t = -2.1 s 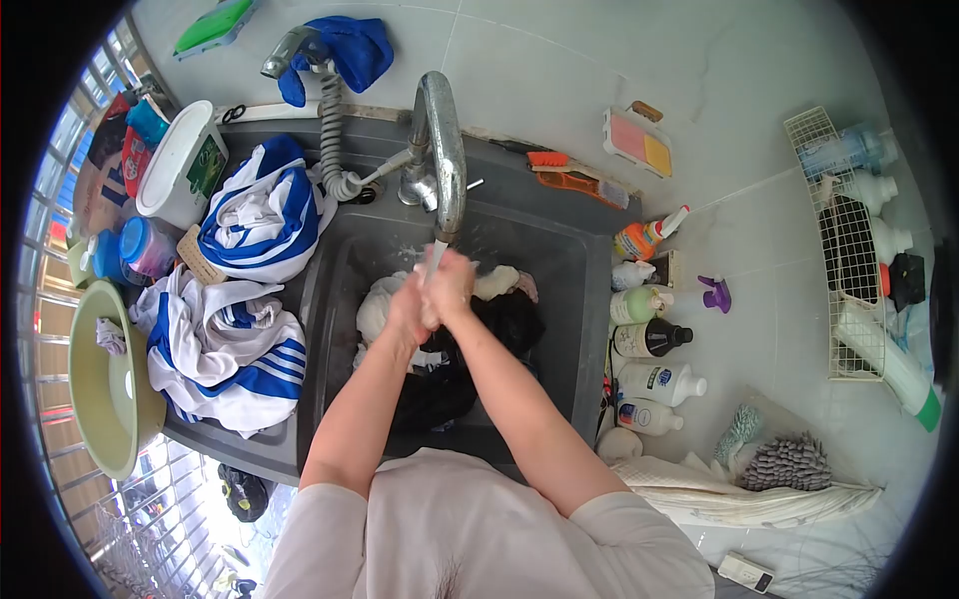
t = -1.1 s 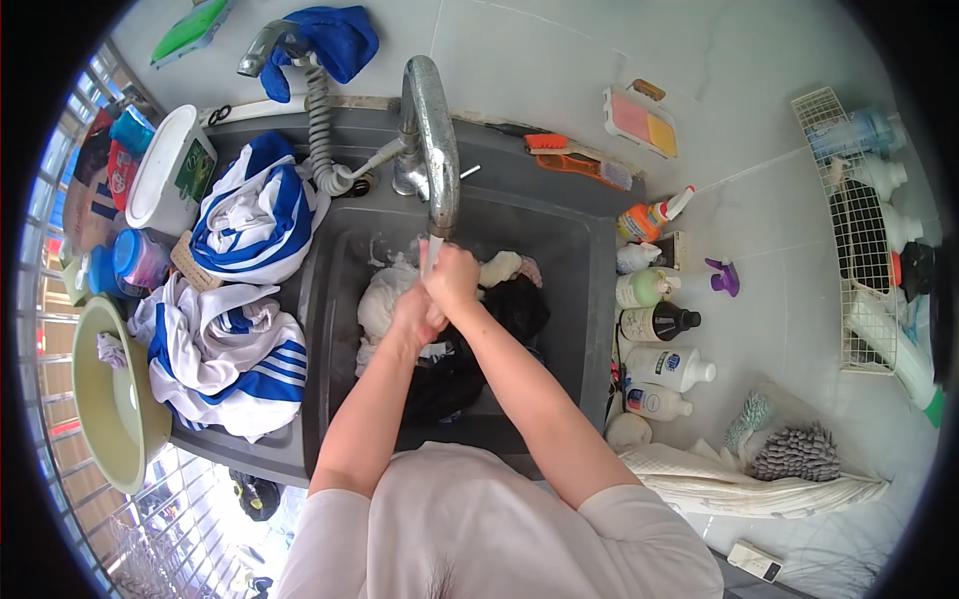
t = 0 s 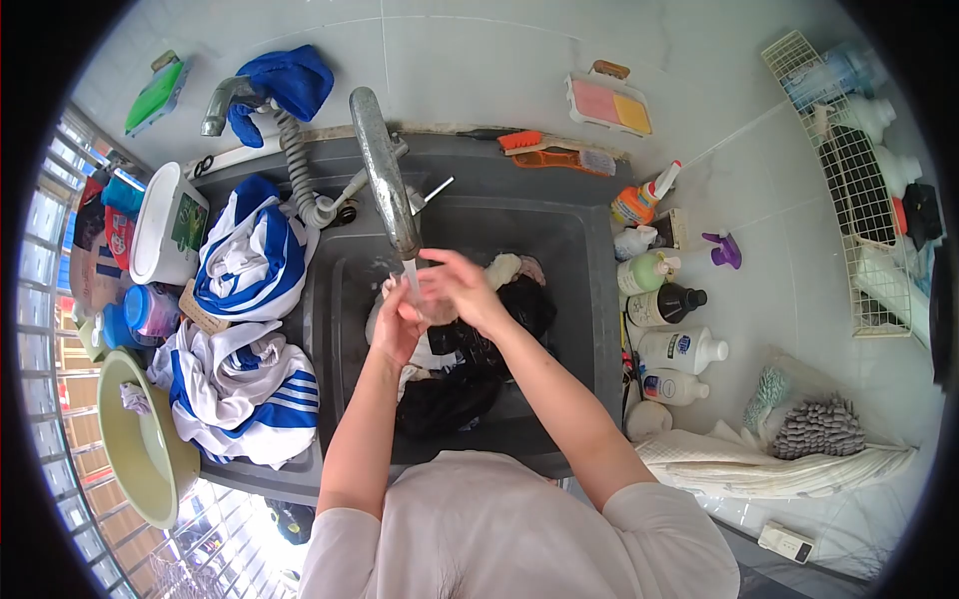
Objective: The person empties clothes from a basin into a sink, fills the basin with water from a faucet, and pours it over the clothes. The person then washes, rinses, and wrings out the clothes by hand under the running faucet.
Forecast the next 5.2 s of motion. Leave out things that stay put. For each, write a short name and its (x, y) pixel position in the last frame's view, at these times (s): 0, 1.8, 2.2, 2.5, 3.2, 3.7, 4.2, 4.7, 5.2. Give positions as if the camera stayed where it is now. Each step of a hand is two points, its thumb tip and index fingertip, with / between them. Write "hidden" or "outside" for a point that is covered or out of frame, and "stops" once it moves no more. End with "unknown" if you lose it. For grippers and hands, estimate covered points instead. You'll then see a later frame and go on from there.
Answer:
small peach sock: (433, 299) (407, 305) (410, 304) (426, 302) (408, 304) (421, 288) (398, 300) (430, 303) (403, 301)
left hand: (395, 281)/(419, 275) (390, 283)/(418, 278) (407, 285)/(429, 282) (412, 274)/(431, 277) (408, 281)/(423, 279) (407, 267)/(422, 269) (376, 287)/(399, 276) (393, 278)/(409, 274) (387, 283)/(406, 278)
right hand: (434, 272)/(424, 256) (388, 283)/(405, 290) (411, 278)/(417, 293) (445, 263)/(434, 274) (409, 281)/(410, 274) (437, 267)/(422, 279) (380, 301)/(390, 296) (448, 269)/(434, 278) (386, 291)/(401, 297)

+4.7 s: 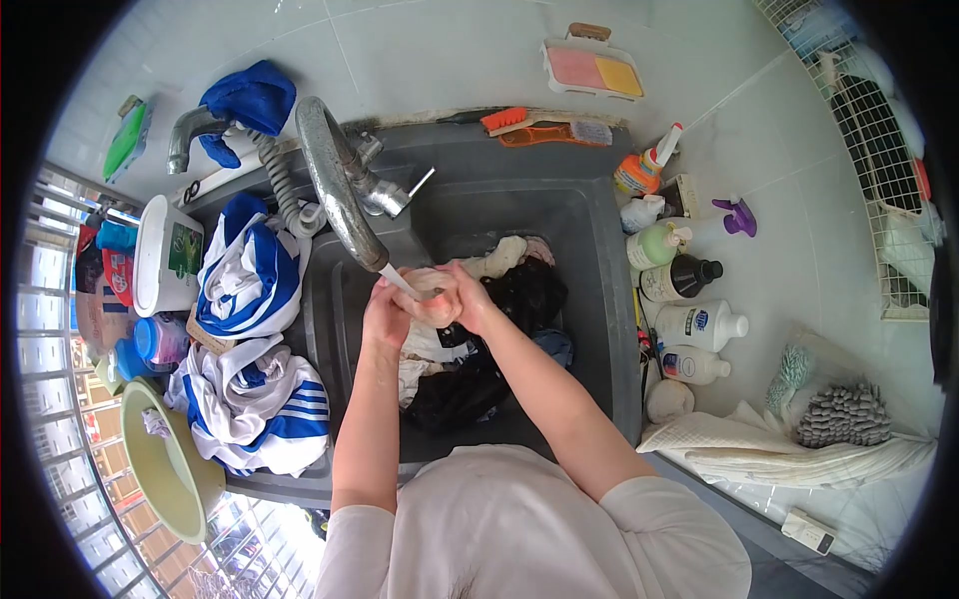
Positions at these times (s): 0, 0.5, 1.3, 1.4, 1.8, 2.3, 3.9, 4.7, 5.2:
small peach sock: (432, 298) (403, 299) (403, 304) (405, 307) (423, 296) (433, 296) (459, 362) (323, 444) (164, 476)
left hand: (390, 277)/(407, 270) (387, 282)/(405, 275) (391, 306)/(375, 276) (398, 317)/(391, 285) (393, 281)/(433, 279) (454, 326)/(445, 319) (452, 363)/(455, 343) (319, 468)/(291, 450) (181, 488)/(162, 481)
right hand: (446, 261)/(434, 272) (380, 293)/(397, 297) (421, 318)/(421, 296) (412, 320)/(408, 297) (438, 290)/(423, 257) (428, 303)/(403, 274) (446, 371)/(453, 367) (504, 424)/(500, 397) (553, 443)/(552, 427)

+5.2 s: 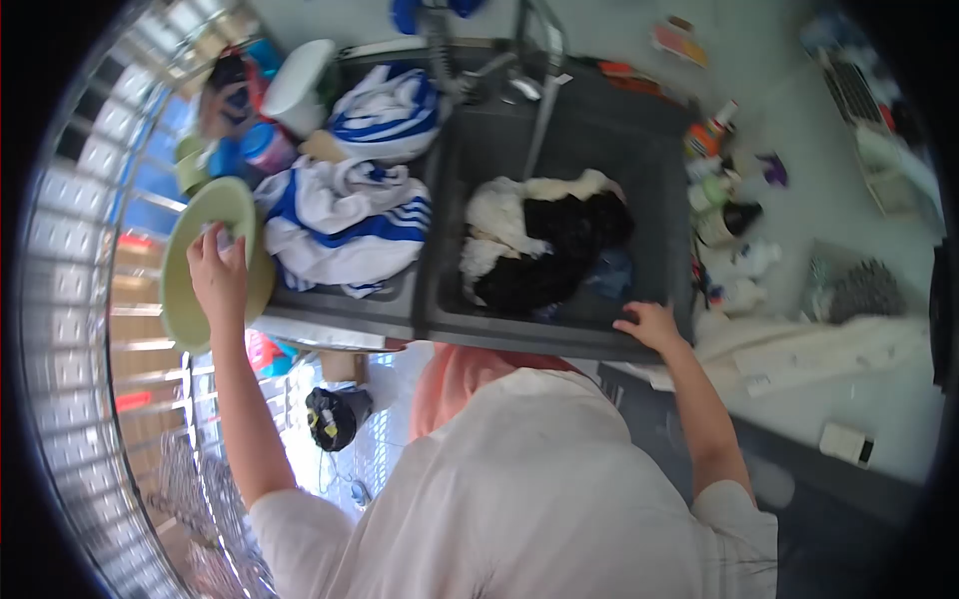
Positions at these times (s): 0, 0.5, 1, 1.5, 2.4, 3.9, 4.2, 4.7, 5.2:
small peach sock: (222, 240) (217, 269) stops
left hand: (242, 244)/(225, 230) (500, 387)/(507, 378) (530, 429)/(550, 436) (564, 425)/(580, 426) (564, 398)/(567, 379) (471, 391)/(477, 376) (446, 413)/(453, 395) (421, 426)/(429, 406) (420, 410)/(427, 389)
right hand: (619, 316)/(617, 306) (576, 398)/(570, 393) (593, 430)/(583, 415) (600, 422)/(594, 417) (605, 387)/(607, 373) (594, 397)/(596, 381) (544, 360)/(538, 345) (566, 399)/(559, 378) (648, 420)/(638, 404)

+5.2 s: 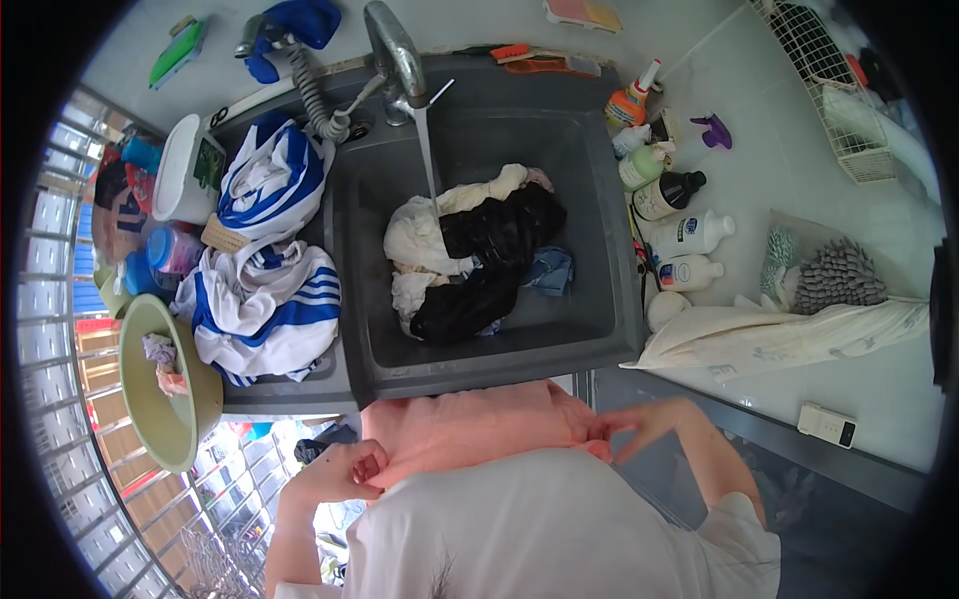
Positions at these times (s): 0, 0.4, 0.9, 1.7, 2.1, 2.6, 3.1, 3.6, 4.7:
small white sock: (409, 292) (409, 292) (416, 244) (425, 221) (444, 208) (432, 202) (425, 211) (410, 200) (430, 205)
left hand: (381, 494)/(382, 472) (376, 382)/(369, 363) (421, 219)/(414, 211) (429, 190)/(441, 192) (434, 168)/(448, 179) (387, 181)/(411, 186) (408, 169)/(423, 171) (394, 177)/(405, 170) (435, 173)/(435, 174)
right hand: (606, 446)/(595, 428) (458, 311)/(459, 302) (420, 216)/(411, 219) (430, 181)/(433, 192) (465, 173)/(453, 182) (393, 193)/(407, 195) (456, 165)/(452, 182) (422, 185)/(420, 186) (452, 185)/(452, 184)

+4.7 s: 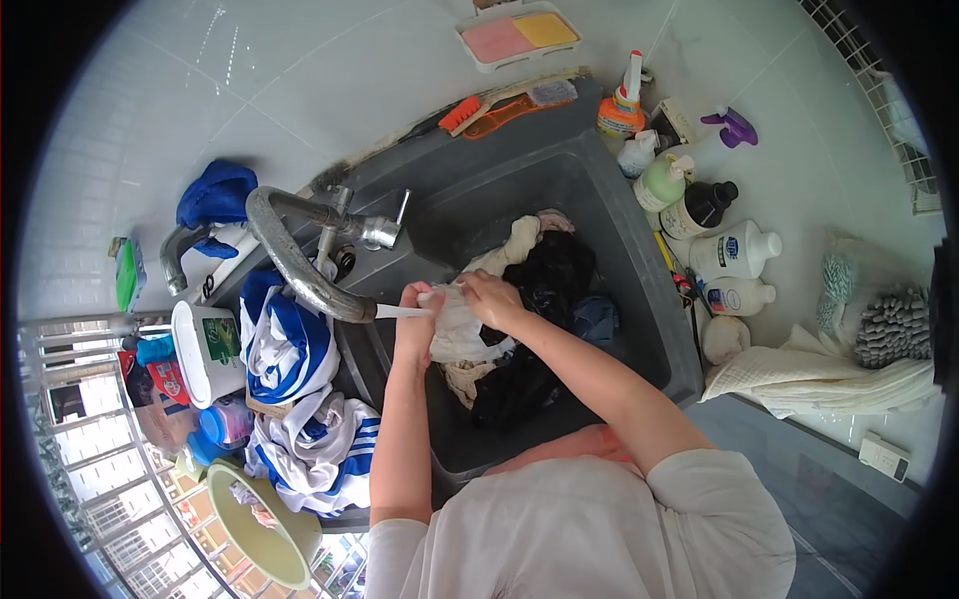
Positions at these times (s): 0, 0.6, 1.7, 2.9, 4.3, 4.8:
small white sock: (448, 307) (434, 311) (479, 377) hidden hidden hidden
cream garment: (508, 249) (508, 249) (508, 249) (508, 249) (516, 261) (532, 327)
glossy black garment: (550, 279) (550, 279) (550, 279) (524, 305) (553, 307) (553, 307)
left hand: (436, 294)/(436, 292) (406, 299)/(437, 294) (480, 372)/(493, 346) (308, 522)/(294, 508) (516, 289)/(501, 257) (511, 349)/(495, 327)
right hand: (461, 288)/(461, 284) (437, 321)/(437, 306) (473, 389)/(476, 384) (539, 335)/(533, 306) (510, 252)/(511, 223) (549, 327)/(555, 295)

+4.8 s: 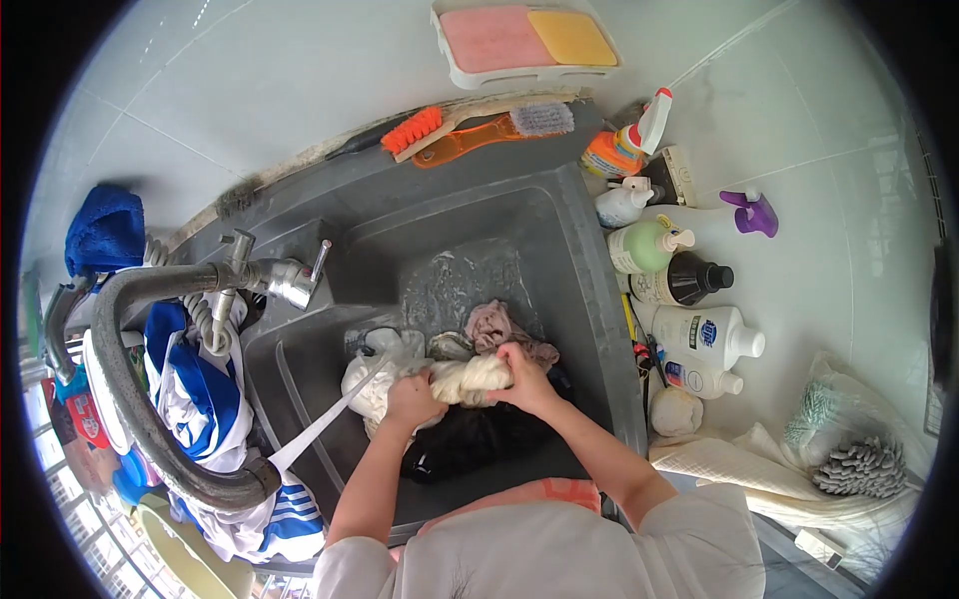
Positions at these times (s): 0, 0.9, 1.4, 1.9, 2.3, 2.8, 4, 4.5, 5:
cream garment: (468, 379) (457, 411) stops
pale pink garment: (502, 329) (464, 307) (457, 291) (457, 284) (419, 314) (462, 290) (417, 318) (420, 324) (452, 291)
left hand: (443, 405)/(426, 377) (464, 369)/(432, 321) (431, 366)/(422, 351) (446, 348)/(409, 315) (435, 350)/(423, 337) (459, 352)/(419, 316) (442, 353)/(426, 338) (451, 355)/(434, 323) (451, 356)/(421, 327)
right hand: (487, 389)/(498, 354) (446, 344)/(437, 310) (456, 315)/(448, 285) (441, 299)/(456, 275) (407, 329)/(418, 333) (453, 285)/(461, 267) (403, 302)/(411, 300) (422, 349)/(429, 337) (455, 268)/(464, 256)

